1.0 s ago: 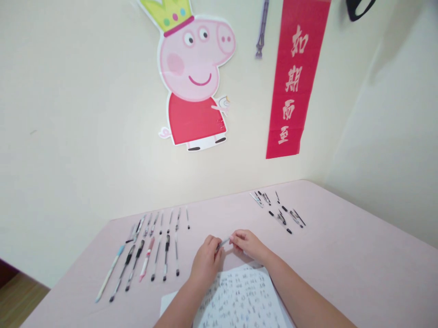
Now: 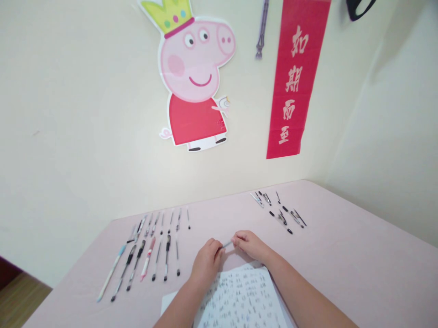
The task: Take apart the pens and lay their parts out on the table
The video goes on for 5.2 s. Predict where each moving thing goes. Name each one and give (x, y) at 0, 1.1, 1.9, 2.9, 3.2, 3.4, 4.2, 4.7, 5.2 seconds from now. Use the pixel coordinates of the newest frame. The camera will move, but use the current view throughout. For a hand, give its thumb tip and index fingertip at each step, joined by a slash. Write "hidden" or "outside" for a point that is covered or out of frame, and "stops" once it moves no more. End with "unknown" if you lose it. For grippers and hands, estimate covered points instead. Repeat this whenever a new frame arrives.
left hand: (222, 249)/(224, 253) (221, 249)/(224, 252) (221, 249)/(224, 252) (219, 246)/(222, 249) (218, 246)/(221, 244) (219, 246)/(223, 245) (215, 246)/(219, 246) (217, 246)/(221, 247) (217, 247)/(221, 250)
right hand: (231, 240)/(235, 248) (231, 235)/(235, 247) (232, 241)/(234, 243) (234, 239)/(235, 239) (235, 235)/(236, 234) (237, 232)/(237, 232) (241, 235)/(237, 231) (239, 237)/(235, 229) (237, 238)/(233, 240)

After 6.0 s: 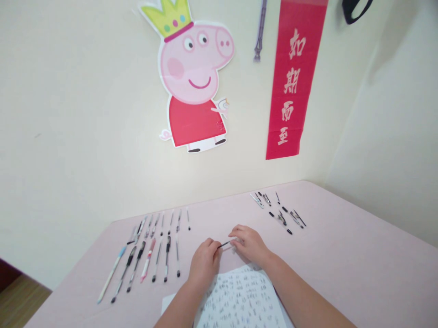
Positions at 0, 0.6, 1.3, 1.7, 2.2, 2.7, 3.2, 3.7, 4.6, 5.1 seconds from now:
black ink refill: (226, 243) (230, 240) (236, 244) (241, 246) (241, 249) hidden hidden hidden hidden hidden
left hand: (219, 248)/(223, 251) (215, 249)/(218, 250) (214, 248)/(218, 245) (218, 245)/(222, 241) (219, 249)/(222, 239) (223, 251)/(225, 240) (219, 246)/(219, 244) (222, 249)/(223, 248) (215, 249)/(217, 247) (213, 248)/(215, 243)
right hand: (233, 241)/(228, 238) (239, 237)/(235, 238) (243, 236)/(238, 238) (248, 238)/(240, 240) (242, 238)/(234, 235) (229, 249)/(225, 250) (229, 244)/(225, 244) (229, 244)/(225, 245) (233, 239)/(231, 244) (235, 245)/(231, 245)

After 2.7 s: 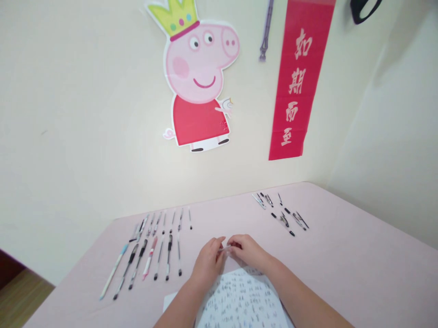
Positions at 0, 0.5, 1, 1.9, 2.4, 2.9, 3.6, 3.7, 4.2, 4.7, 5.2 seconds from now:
clear pen with black end: (224, 249) (223, 243) (224, 246) (224, 244) (220, 244) (226, 243) (232, 243) (232, 244) (230, 247) hidden hidden
small black pen end cap: hidden hidden hidden (233, 240) (233, 245) (277, 235) stops
left hand: (224, 251)/(227, 240) (221, 246)/(220, 244) (224, 249)/(225, 248) (216, 248)/(219, 247) (215, 247)/(217, 243) (217, 252)/(223, 247) (224, 257)/(229, 244) (224, 258)/(229, 244) (220, 250)/(226, 243) (213, 245)/(219, 239) (214, 247)/(219, 240)
right hand: (231, 249)/(226, 250) (231, 244)/(227, 244) (231, 244)/(227, 245) (235, 239)/(232, 244) (237, 246)/(233, 245) (236, 246)/(231, 246) (237, 242)/(238, 239) (237, 242)/(236, 240) (233, 242)/(236, 232) (227, 250)/(225, 237) (248, 244)/(238, 231)

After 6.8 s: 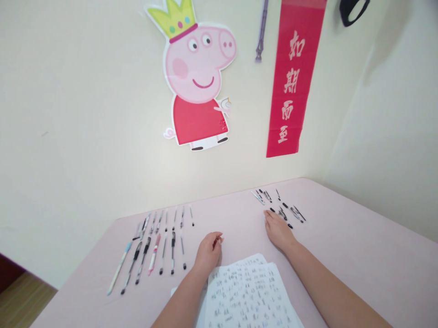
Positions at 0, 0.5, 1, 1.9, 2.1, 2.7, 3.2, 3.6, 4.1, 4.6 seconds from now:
clear pen with black end: (192, 216) (192, 216) (192, 216) (195, 214) (204, 217) (226, 225) (228, 233) (227, 238) stops
left hand: (218, 241)/(222, 235) (218, 241)/(222, 235) (218, 241)/(222, 236) (206, 226)/(199, 225) (202, 231)/(203, 235) (214, 238)/(219, 231) (215, 241)/(222, 240) (227, 240)/(229, 241) stops
right hand: (267, 220)/(264, 212) (226, 259)/(219, 256) (226, 261)/(221, 267) (235, 261)/(225, 266) (234, 261)/(225, 266) (235, 234)/(234, 230) (238, 226)/(236, 230) (231, 233)/(231, 237) stops

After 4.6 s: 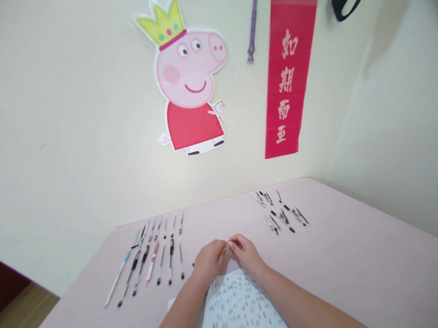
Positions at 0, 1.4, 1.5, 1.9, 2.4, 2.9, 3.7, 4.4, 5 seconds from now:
clear pen with black end: (225, 246) (225, 246) (225, 246) (223, 246) (214, 238) (214, 249) (220, 241) stops
left hand: (224, 248)/(227, 252) (225, 248)/(229, 252) (226, 248)/(229, 250) (226, 250)/(228, 241) (217, 237)/(220, 237) (206, 228)/(208, 225) (216, 237)/(217, 233) (216, 235)/(216, 236) (216, 236)/(215, 239)

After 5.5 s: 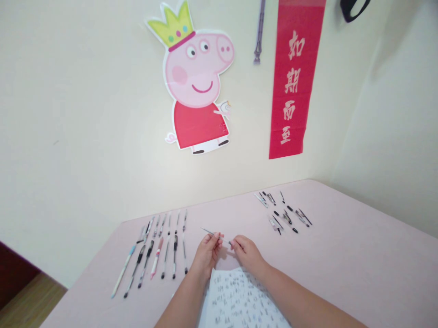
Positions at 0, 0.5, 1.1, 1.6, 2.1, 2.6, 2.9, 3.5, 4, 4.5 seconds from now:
clear pen with black end: (222, 240) (223, 240) (222, 240) (223, 240) (222, 239) (222, 238) (223, 239) (224, 239) (226, 241) (191, 230)
black ink refill: (208, 231) (209, 233) (208, 232) (208, 232) (208, 232) (207, 232) (205, 233) (206, 233) (210, 232) (220, 235)
left hand: (220, 233)/(219, 236) (220, 234)/(219, 236) (219, 234)/(219, 235) (219, 234)/(219, 235) (218, 234)/(218, 235) (218, 233)/(217, 235) (213, 233)/(213, 233) (214, 232)/(213, 233) (220, 233)/(219, 234) (195, 225)/(196, 230)
right hand: (232, 241)/(232, 251) (233, 241)/(231, 251) (233, 241)/(231, 251) (231, 243)/(232, 247) (231, 245)/(232, 244) (232, 244)/(233, 247) (234, 244)/(233, 245) (237, 249)/(234, 245) (234, 246)/(228, 243) (238, 240)/(235, 242)

